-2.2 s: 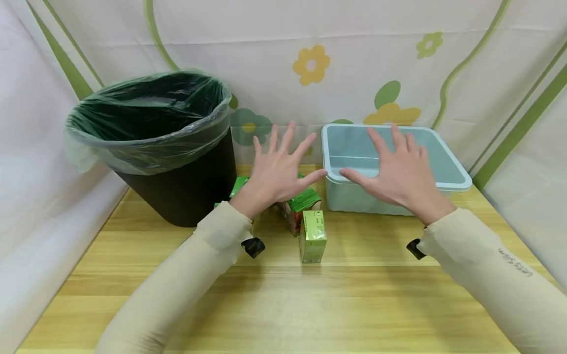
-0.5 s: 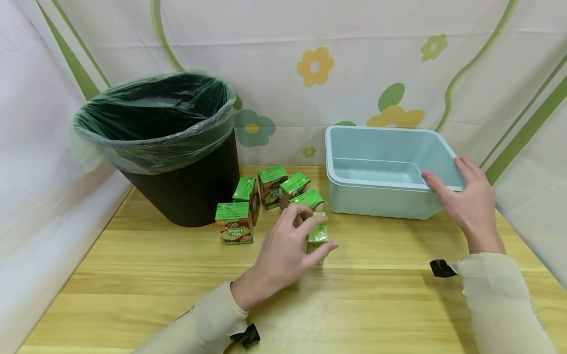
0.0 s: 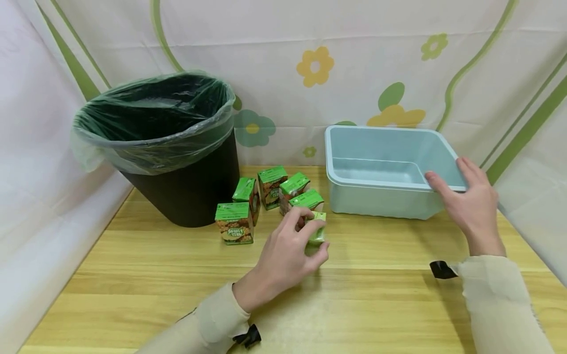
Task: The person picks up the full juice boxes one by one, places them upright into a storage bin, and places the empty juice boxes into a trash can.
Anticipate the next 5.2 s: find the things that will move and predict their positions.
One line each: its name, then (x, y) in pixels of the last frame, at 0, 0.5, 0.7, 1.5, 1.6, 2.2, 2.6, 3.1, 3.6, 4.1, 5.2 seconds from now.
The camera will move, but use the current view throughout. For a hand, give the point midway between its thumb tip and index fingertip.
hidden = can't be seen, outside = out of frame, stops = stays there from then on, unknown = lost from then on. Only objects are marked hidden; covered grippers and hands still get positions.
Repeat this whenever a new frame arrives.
pale yellow-green juice box: (315, 235) (313, 234) (311, 235) (314, 236) (316, 234) (328, 211) (336, 183) (339, 162) (347, 149) (355, 145) (367, 148)
left hand: (326, 236) (312, 237) (311, 236) (316, 235) (317, 234) (330, 212) (335, 182) (337, 158) (347, 142) (355, 137) (364, 130)

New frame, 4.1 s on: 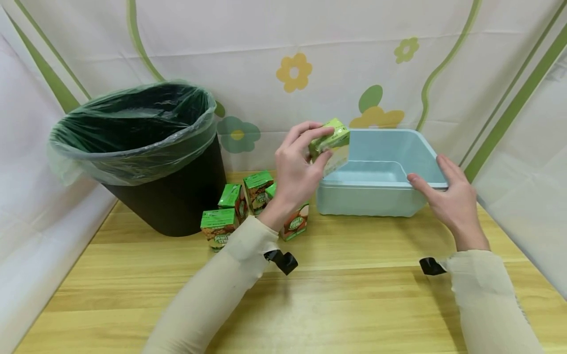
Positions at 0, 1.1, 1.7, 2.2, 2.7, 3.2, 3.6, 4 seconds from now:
pale yellow-green juice box: (332, 147) (346, 149) (356, 158) (358, 166) (358, 171) (350, 171) stops
left hand: (333, 139) (344, 132) (360, 145) (361, 158) (355, 166) (362, 152) (350, 137) (335, 139)

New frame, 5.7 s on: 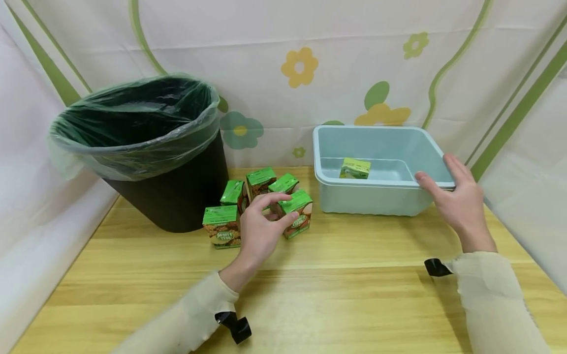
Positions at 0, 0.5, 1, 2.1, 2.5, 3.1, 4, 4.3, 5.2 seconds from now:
green and red juice box: (297, 213) (298, 212) (300, 212) (301, 211) (296, 189) (303, 154) (340, 147) (347, 153) (355, 166)
left hand: (295, 205) (298, 209) (304, 211) (305, 201) (299, 175) (302, 133) (339, 129) (351, 137) (363, 161)

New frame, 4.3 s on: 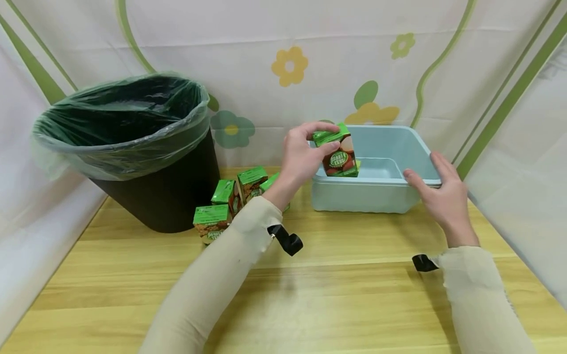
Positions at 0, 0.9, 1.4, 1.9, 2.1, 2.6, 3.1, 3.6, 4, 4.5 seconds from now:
green and red juice box: (337, 151) (345, 164) (347, 168) (349, 172) (349, 172) (343, 173) stops
green and red juice box: (270, 184) (270, 184) (270, 184) (270, 184) (270, 184) (270, 184) (270, 184) (270, 184) (277, 196) (278, 195)
left hand: (341, 135) (353, 159) (354, 166) (350, 174) (349, 174) (336, 154) (298, 159) (279, 178) (276, 184) (278, 188)

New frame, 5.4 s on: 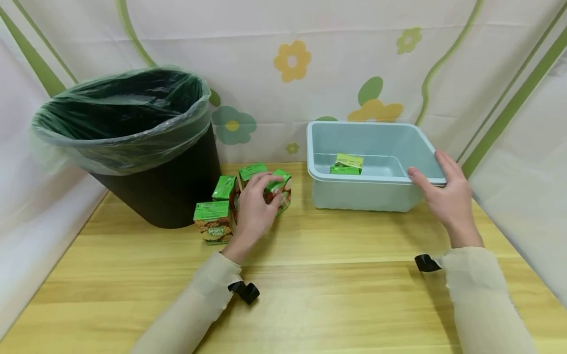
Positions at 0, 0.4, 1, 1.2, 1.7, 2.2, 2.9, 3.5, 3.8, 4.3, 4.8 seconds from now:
green and red juice box: (280, 191) (278, 190) (278, 188) (277, 181) (282, 160) (291, 133) (318, 114) (329, 119) (329, 126) (337, 137) (341, 144)
left hand: (283, 187) (283, 186) (280, 181) (279, 172) (279, 149) (288, 120) (315, 97) (329, 104) (332, 113) (341, 127) (346, 136)

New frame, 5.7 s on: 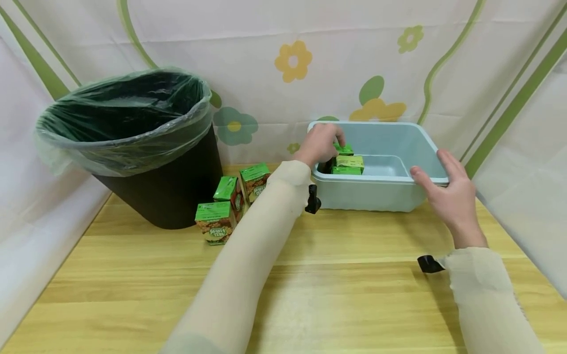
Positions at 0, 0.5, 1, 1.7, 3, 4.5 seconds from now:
left hand: (342, 149) (347, 139) (349, 117) (298, 103) (70, 107) (74, 128)

